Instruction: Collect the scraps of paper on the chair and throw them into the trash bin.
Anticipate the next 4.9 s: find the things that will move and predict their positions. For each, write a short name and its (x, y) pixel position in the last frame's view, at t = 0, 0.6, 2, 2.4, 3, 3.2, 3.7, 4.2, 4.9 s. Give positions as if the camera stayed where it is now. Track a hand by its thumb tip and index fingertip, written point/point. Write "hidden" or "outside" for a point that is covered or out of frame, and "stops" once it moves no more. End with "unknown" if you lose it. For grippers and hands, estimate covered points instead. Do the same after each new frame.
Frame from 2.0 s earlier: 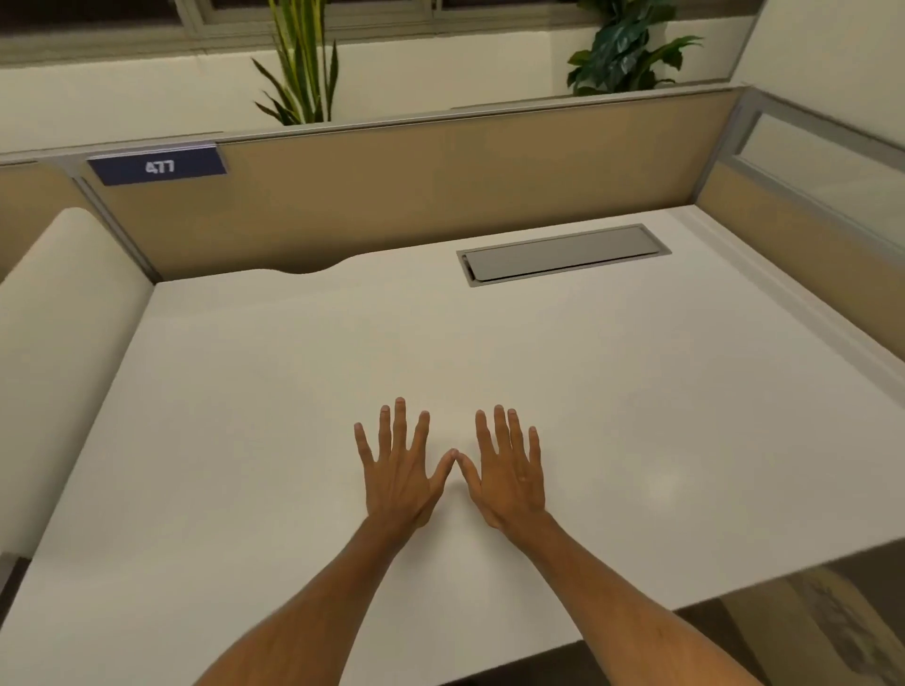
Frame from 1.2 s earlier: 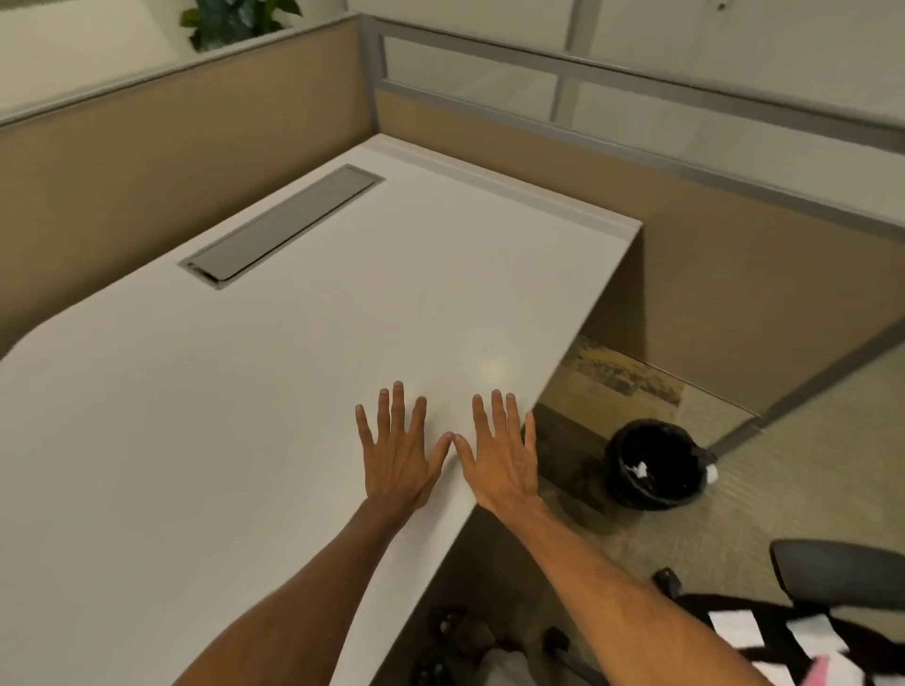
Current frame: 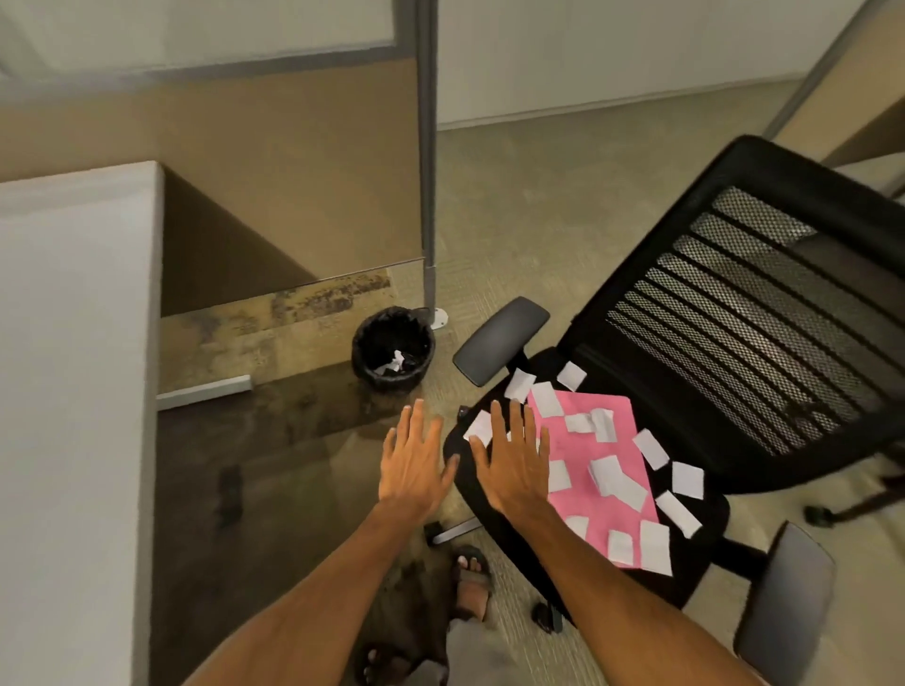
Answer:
bunch of white paper scraps: (479, 427) (479, 427) (503, 431) (516, 399) (517, 399) (515, 398) (559, 382) (573, 395) (568, 394)
bunch of white paper scraps: hidden (537, 433) (551, 406) (542, 394) (563, 396) (579, 418) (573, 419) (600, 417) (600, 414)
left hand: (456, 451)/(437, 414) (522, 443)/(509, 409) (511, 406)/(507, 408) (522, 382)/(517, 384) (522, 396)/(525, 370) (521, 388)/(518, 374) (574, 373)/(566, 371) (573, 392)/(574, 379) (571, 387)/(568, 374)
right hand: (473, 437)/(497, 405) (566, 448)/(589, 426) (546, 407)/(551, 405) (542, 412)/(550, 398) (562, 402)/(570, 398) (578, 426)/(586, 416) (574, 428)/(577, 410) (604, 431)/(608, 420) (603, 423)/(607, 409)

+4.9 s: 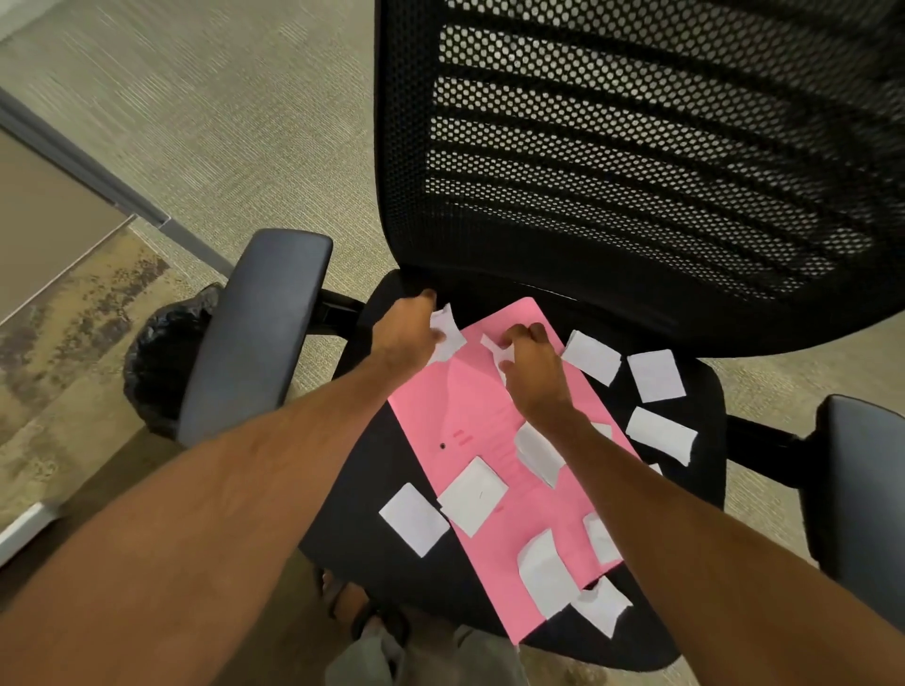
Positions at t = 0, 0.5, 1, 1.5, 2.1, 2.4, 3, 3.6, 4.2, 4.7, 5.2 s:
bunch of white paper scraps: (445, 334) (466, 404) (472, 478) (467, 475) (450, 483) (402, 487) (264, 555) (248, 540) (181, 454) (203, 371) (218, 378)
bunch of white paper scraps: (499, 355) (533, 381) (555, 415) (566, 434) (543, 452) (472, 462) (392, 508) (303, 514) (180, 417) (211, 356) (224, 382)
left hand: (439, 330)/(426, 310) (471, 403)/(447, 381) (473, 487)/(435, 475) (463, 492)/(435, 472) (441, 485)/(417, 481) (368, 487)/(347, 486) (211, 570)/(206, 581) (185, 562)/(180, 570) (114, 460)/(99, 472) (158, 369)/(134, 370) (158, 382)/(154, 382)
right hand: (510, 360)/(507, 335) (534, 393)/(542, 371) (555, 433)/(565, 416) (575, 461)/(582, 442) (544, 473)/(554, 453) (458, 486)/(467, 469) (402, 539)/(372, 492) (286, 535)/(267, 507) (145, 438)/(152, 414) (179, 373)/(195, 349) (172, 371)/(185, 358)

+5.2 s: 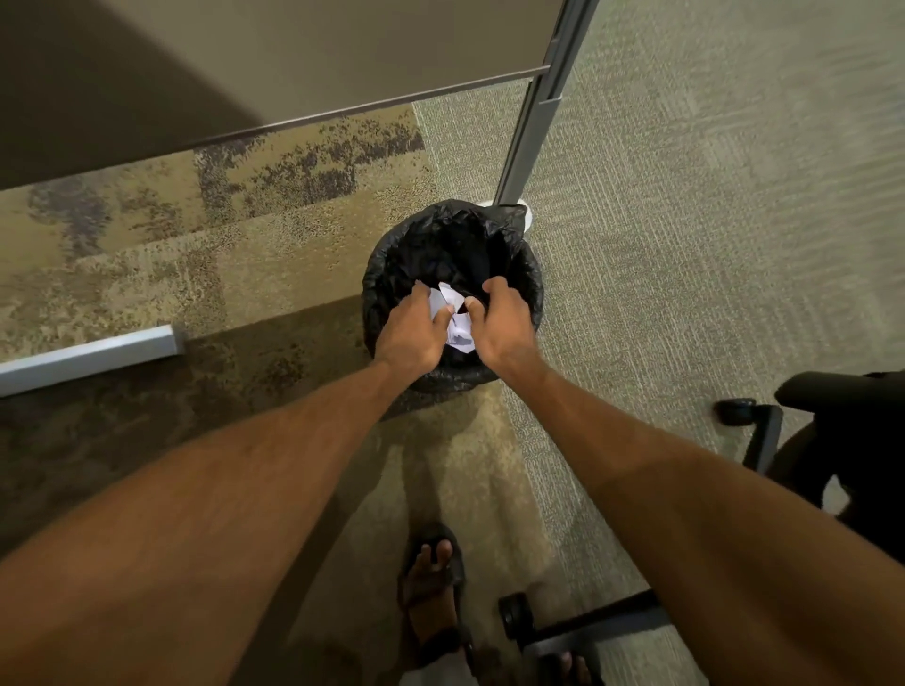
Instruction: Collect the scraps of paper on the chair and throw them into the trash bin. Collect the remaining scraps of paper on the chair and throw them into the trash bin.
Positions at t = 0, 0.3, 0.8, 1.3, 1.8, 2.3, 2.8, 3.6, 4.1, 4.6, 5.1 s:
left hand: (448, 304)/(429, 296) (470, 342)/(442, 308) (595, 516)/(541, 445) outside/(856, 625) outside outside outside outside outside outside outside
right hand: (470, 300)/(485, 290) (492, 339)/(512, 317) (623, 536)/(642, 459) outside outside outside outside outside outside outside outside

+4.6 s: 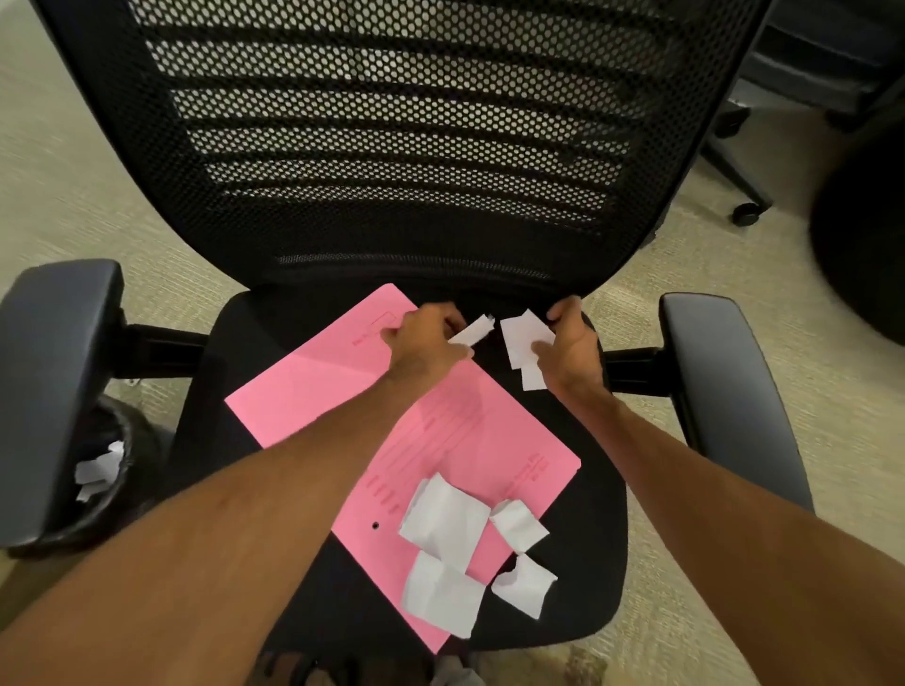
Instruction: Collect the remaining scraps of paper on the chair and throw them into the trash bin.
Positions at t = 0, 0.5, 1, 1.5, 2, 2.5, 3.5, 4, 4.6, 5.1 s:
bunch of white paper scraps: (474, 332) (468, 448) (439, 488) (419, 546) (452, 581) (465, 575) (460, 574) (451, 565) (367, 514) (212, 589)
bunch of white paper scraps: (527, 347) (542, 429) (533, 548) (515, 536) (564, 567) (534, 584) (519, 576) (521, 555) (440, 484) (294, 527)
left hand: (468, 351)/(462, 330) (481, 460)/(474, 451) (433, 484)/(421, 458) (413, 529)/(394, 485) (450, 573)/(429, 533) (464, 566)/(447, 513) (443, 568)/(437, 528) (453, 561)/(440, 529) (343, 520)/(326, 490) (146, 626)/(118, 609)
right hand: (545, 344)/(551, 317) (552, 420)/(570, 405) (552, 549)/(567, 525) (519, 528)/(538, 510) (583, 569)/(582, 560) (552, 594)/(559, 572) (528, 588)/(535, 577) (527, 566)/(539, 559) (418, 494)/(434, 475) (238, 562)/(243, 531)

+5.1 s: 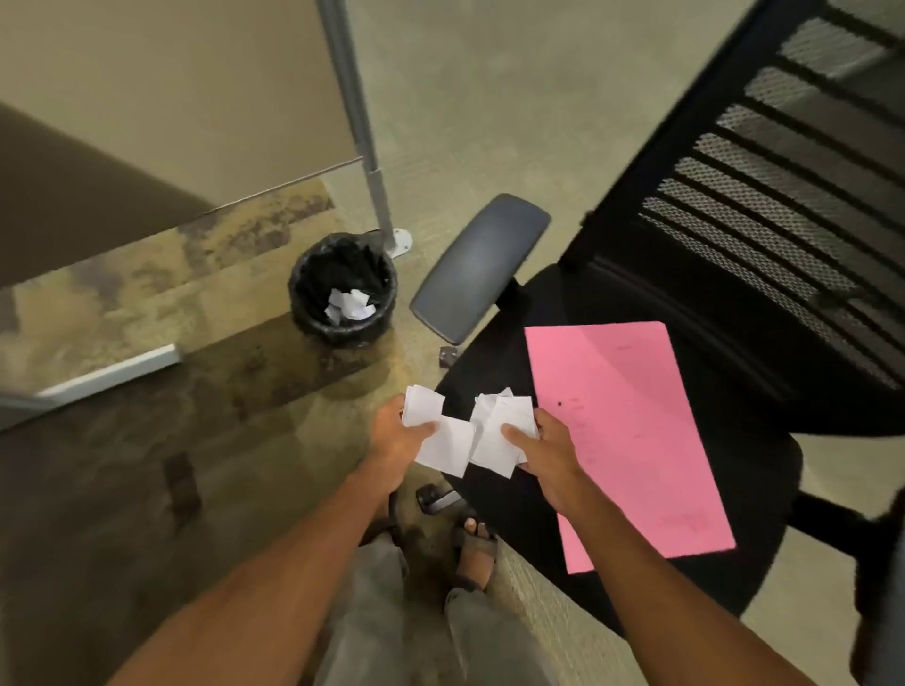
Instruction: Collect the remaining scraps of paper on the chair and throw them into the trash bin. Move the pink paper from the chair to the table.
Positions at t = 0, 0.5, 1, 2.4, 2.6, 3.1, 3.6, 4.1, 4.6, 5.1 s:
bunch of white paper scraps: (438, 430) (335, 409) (316, 339) (345, 306) stops
bunch of white paper scraps: (502, 431) (386, 398) (346, 335) (358, 307) stops
left hand: (437, 424)/(419, 404) (313, 406)/(293, 397) (281, 345)/(272, 335) (312, 286)/(299, 277) (316, 300)/(304, 284) (358, 348)/(336, 326) (443, 403)/(410, 376) (547, 459)/(518, 407) (585, 474)/(561, 419) (578, 458)/(561, 418)
right hand: (503, 429)/(510, 414) (368, 394)/(379, 377) (328, 331)/(330, 320) (330, 288)/(344, 278) (331, 306)/(349, 284) (366, 367)/(383, 328) (451, 411)/(469, 369) (571, 459)/(585, 416) (655, 469)/(696, 437) (648, 486)/(709, 452)

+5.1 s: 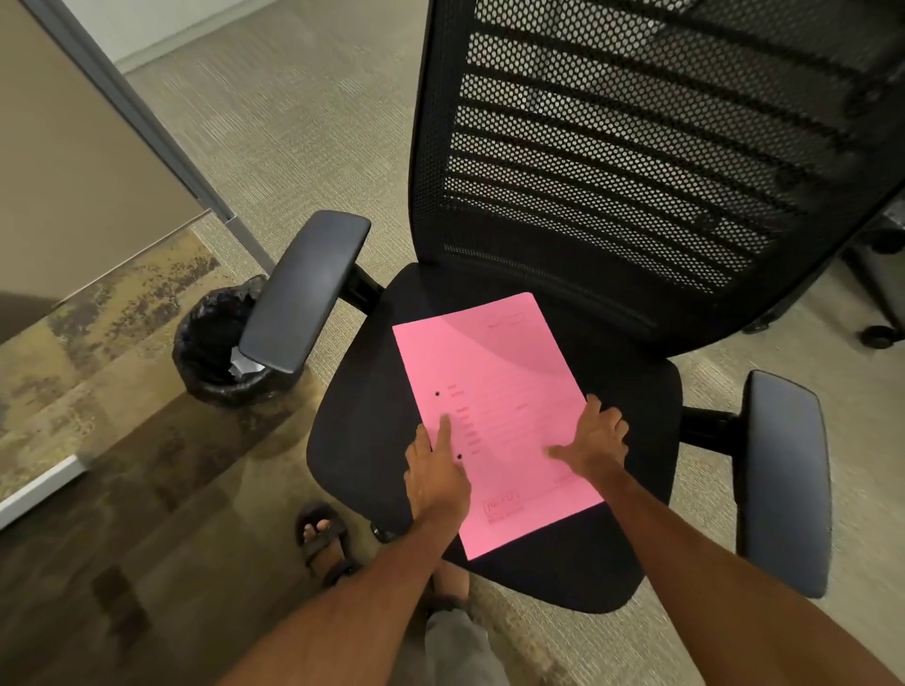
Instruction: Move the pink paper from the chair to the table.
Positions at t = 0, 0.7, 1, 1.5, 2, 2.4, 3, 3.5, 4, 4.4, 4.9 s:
pink paper folder: (501, 417) (502, 420) (492, 424) (482, 436) (399, 431) (105, 539) outside hidden hidden hidden hidden
left hand: (467, 446)/(443, 412) (443, 420)/(447, 409) (412, 444)/(419, 408) (368, 462)/(375, 422) (193, 505)/(232, 496) outside unknown
right hand: (544, 452)/(593, 401) (544, 462)/(583, 423) (544, 461)/(573, 435) (552, 478)/(578, 455) (504, 471)/(541, 405) (236, 567)/(257, 472) outside unknown

